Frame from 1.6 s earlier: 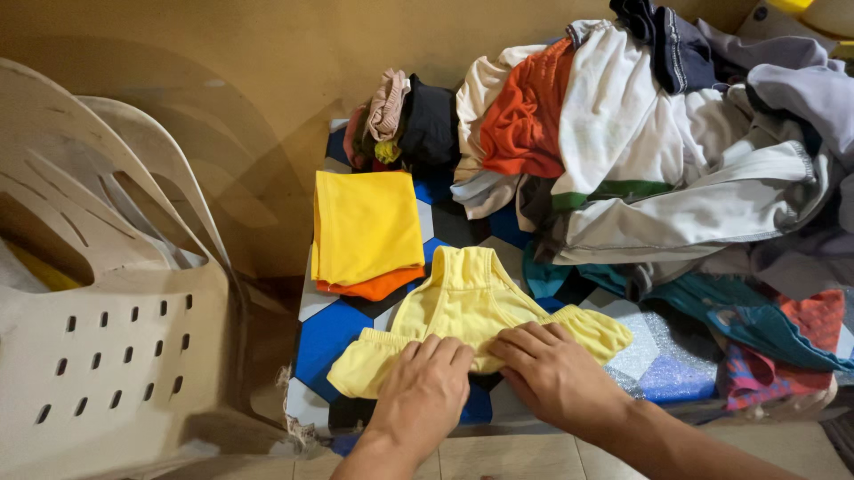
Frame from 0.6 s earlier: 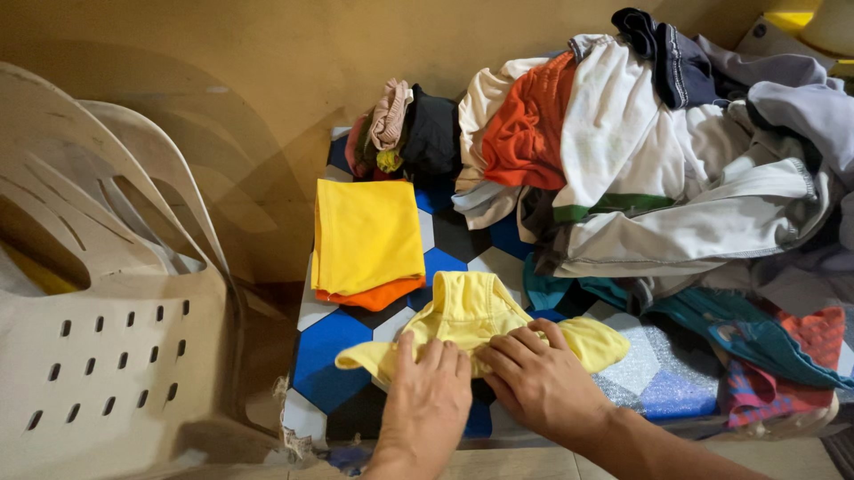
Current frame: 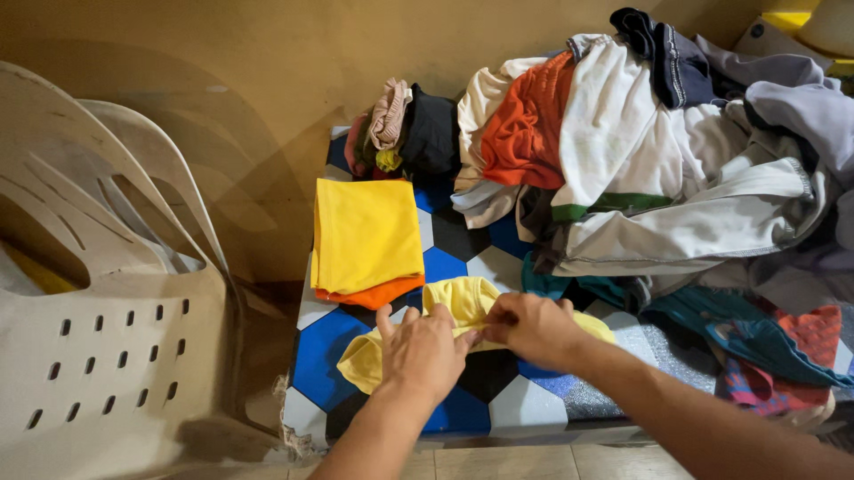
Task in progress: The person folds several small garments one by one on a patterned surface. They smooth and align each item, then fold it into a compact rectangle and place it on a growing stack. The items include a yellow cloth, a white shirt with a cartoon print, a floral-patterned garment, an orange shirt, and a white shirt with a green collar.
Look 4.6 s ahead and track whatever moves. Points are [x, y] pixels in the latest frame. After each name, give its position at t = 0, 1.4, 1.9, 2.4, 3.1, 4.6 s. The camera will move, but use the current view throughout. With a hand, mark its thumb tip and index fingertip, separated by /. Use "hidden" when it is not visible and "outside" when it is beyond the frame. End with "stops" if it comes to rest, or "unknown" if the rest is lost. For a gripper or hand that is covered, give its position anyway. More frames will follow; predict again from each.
pale yellow underwear: [470, 317] [478, 307] [471, 262] [503, 199] [505, 148] [478, 199]
left hand: [472, 332]/[448, 326] [481, 325]/[471, 306] [489, 258]/[503, 245] [490, 271]/[440, 213] [448, 180]/[426, 131] [430, 162]/[481, 163]
right hand: [481, 335]/[494, 325] [488, 327]/[491, 317] [527, 233]/[493, 254] [524, 187]/[511, 184] [518, 183]/[492, 202] [488, 164]/[487, 156]

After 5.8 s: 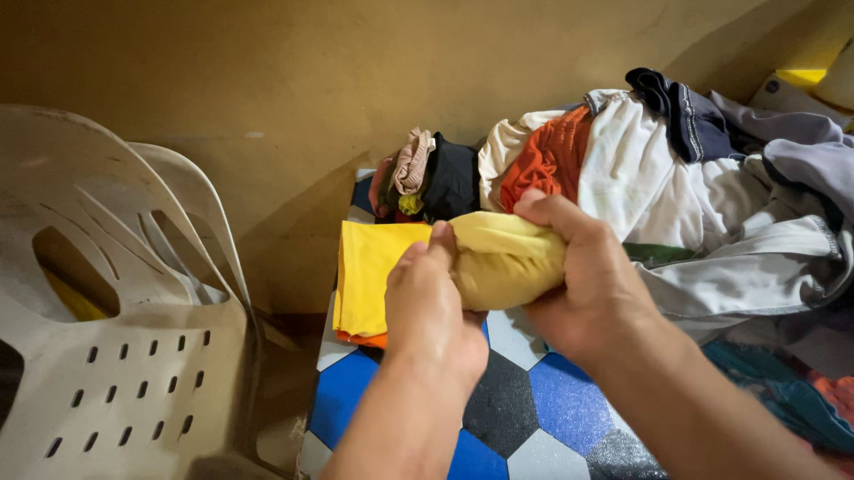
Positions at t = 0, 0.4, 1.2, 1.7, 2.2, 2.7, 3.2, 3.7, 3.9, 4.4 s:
pale yellow underwear: [504, 259] [473, 264] [521, 246] [514, 237] [558, 232] [501, 247] [572, 268] [498, 213] [480, 196] [412, 98]
left hand: [437, 225]/[457, 230] [412, 210]/[410, 223] [449, 243]/[463, 271] [426, 187]/[454, 193] [504, 221]/[482, 221] [414, 174]/[434, 178] [511, 250]/[540, 273] [453, 215]/[462, 230] [452, 227]/[464, 246] [399, 216]/[410, 223]
right hand: [526, 198]/[521, 199] [499, 261]/[495, 231] [558, 194]/[524, 199] [540, 217]/[509, 205] [605, 164]/[557, 160] [554, 203]/[531, 206] [604, 169]/[597, 183] [551, 201]/[525, 214] [487, 225]/[497, 183] [424, 128]/[427, 109]

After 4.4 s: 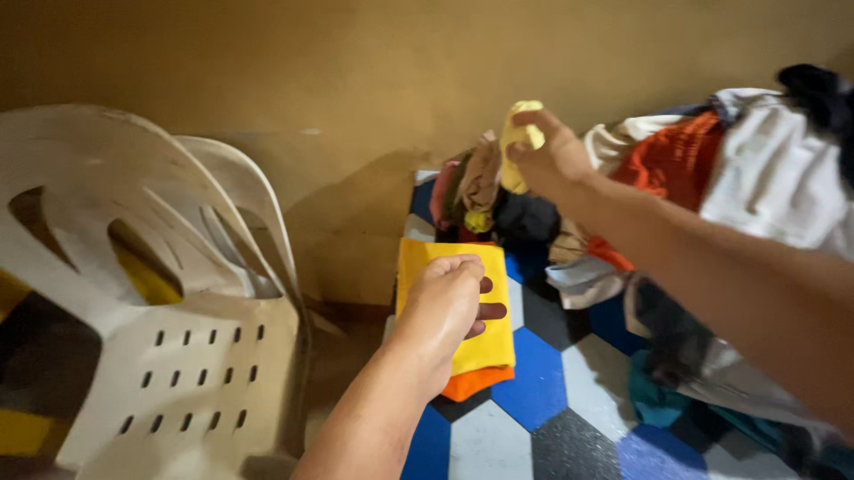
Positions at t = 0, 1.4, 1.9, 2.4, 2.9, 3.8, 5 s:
pale yellow underwear: [518, 147] [538, 194] stops
white cartoon-print shorts with green trim: [771, 180] [771, 180] [849, 254] [798, 278] [550, 476] [588, 474] [615, 413]
left hand: [475, 266]/[485, 269] [574, 307]/[579, 317] [599, 337]/[605, 344] [669, 289]/[530, 164] [551, 279]/[560, 295] [588, 364]/[636, 410] [455, 299]/[445, 318]
right hand: [509, 149]/[513, 124] [697, 286]/[671, 234] outside outside [733, 282]/[700, 256] [678, 333]/[663, 350] [851, 317]/[723, 303]

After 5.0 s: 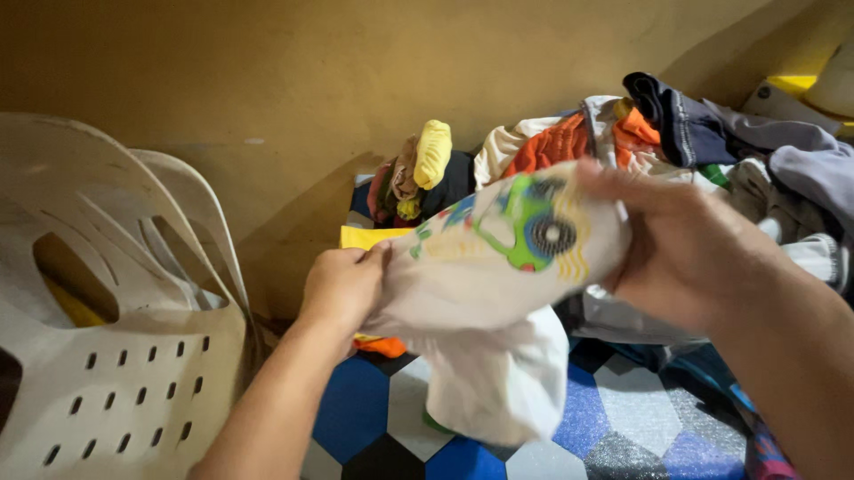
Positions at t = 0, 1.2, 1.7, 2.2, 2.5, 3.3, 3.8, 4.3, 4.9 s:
white cartoon-print shorts with green trim: [494, 287] [468, 308] [550, 331] [522, 273] [506, 274] [456, 312] [522, 257] [515, 276] [513, 284]
left hand: [383, 241]/[377, 264] [434, 207]/[476, 245] [557, 221]/[605, 258] [376, 202]/[426, 233] [404, 207]/[461, 229] [430, 179]/[456, 187] [403, 186]/[416, 194] [413, 194]/[422, 209] [442, 224]/[442, 211]
right hand: [587, 173]/[539, 189] [606, 249]/[579, 240] [511, 272]/[482, 276] [655, 152]/[660, 156] [613, 210]/[596, 219] [573, 218]/[561, 209] [601, 206]/[579, 176] [629, 234]/[593, 246] [594, 244]/[545, 204]

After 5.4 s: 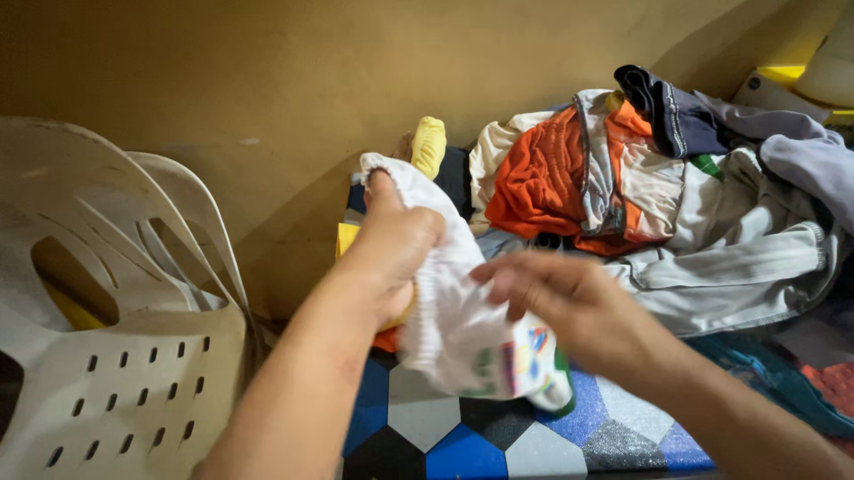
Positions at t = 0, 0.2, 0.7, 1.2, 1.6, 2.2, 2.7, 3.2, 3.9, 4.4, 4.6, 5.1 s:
white cartoon-print shorts with green trim: [464, 300] [452, 316] [425, 263] [435, 287] [466, 230] [413, 267] [427, 244] [452, 279] [470, 261] [474, 257] [519, 335] [484, 383]
left hand: [443, 230]/[400, 166] [441, 218]/[442, 150] [420, 166]/[422, 110] [414, 158]/[421, 131] [417, 151]/[432, 119] [368, 154]/[378, 122] [344, 147]/[341, 116] [356, 233]/[300, 174] [359, 210]/[355, 160] [358, 219]/[345, 212] [371, 292]/[384, 298] [371, 365]/[357, 371]
right hand: [510, 289]/[486, 290] [515, 270]/[493, 290] [532, 247]/[474, 261] [512, 262]/[478, 278] [558, 240]/[512, 247] [543, 243]/[538, 253] [580, 217]/[515, 254] [550, 230]/[540, 232] [584, 202]/[559, 180] [598, 195]/[585, 187] [593, 200]/[582, 186] [435, 398]/[431, 355]

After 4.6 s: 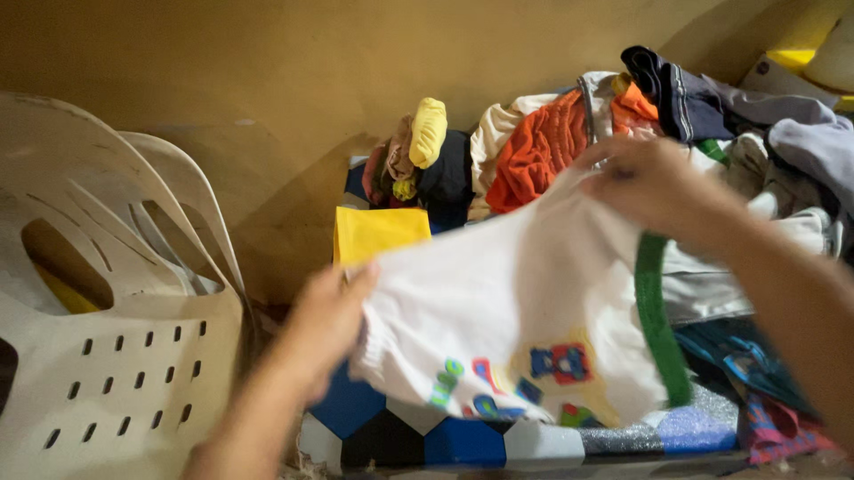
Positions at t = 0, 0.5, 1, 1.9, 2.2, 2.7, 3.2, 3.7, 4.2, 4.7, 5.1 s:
white cartoon-print shorts with green trim: [520, 313] [485, 364] [486, 358] [486, 358] [486, 358] [486, 358] [530, 319] [527, 352] [489, 389] stops
left hand: [371, 273]/[385, 279] [372, 346]/[358, 352] [490, 341]/[475, 301] [426, 384]/[419, 327] [442, 381]/[424, 334] [433, 459]/[455, 409] [461, 346]/[440, 302] [386, 312]/[392, 322] [374, 365]/[364, 357] [377, 362]/[381, 357] [372, 346]/[372, 357]
right hand: [599, 181]/[587, 167] [435, 379]/[431, 336] [509, 344]/[512, 305] [432, 383]/[431, 339] [519, 361]/[527, 319] [481, 450]/[478, 380] [611, 333]/[599, 306] [600, 249]/[588, 243] [528, 310]/[527, 286] [544, 321]/[542, 316] [552, 322]/[565, 315]

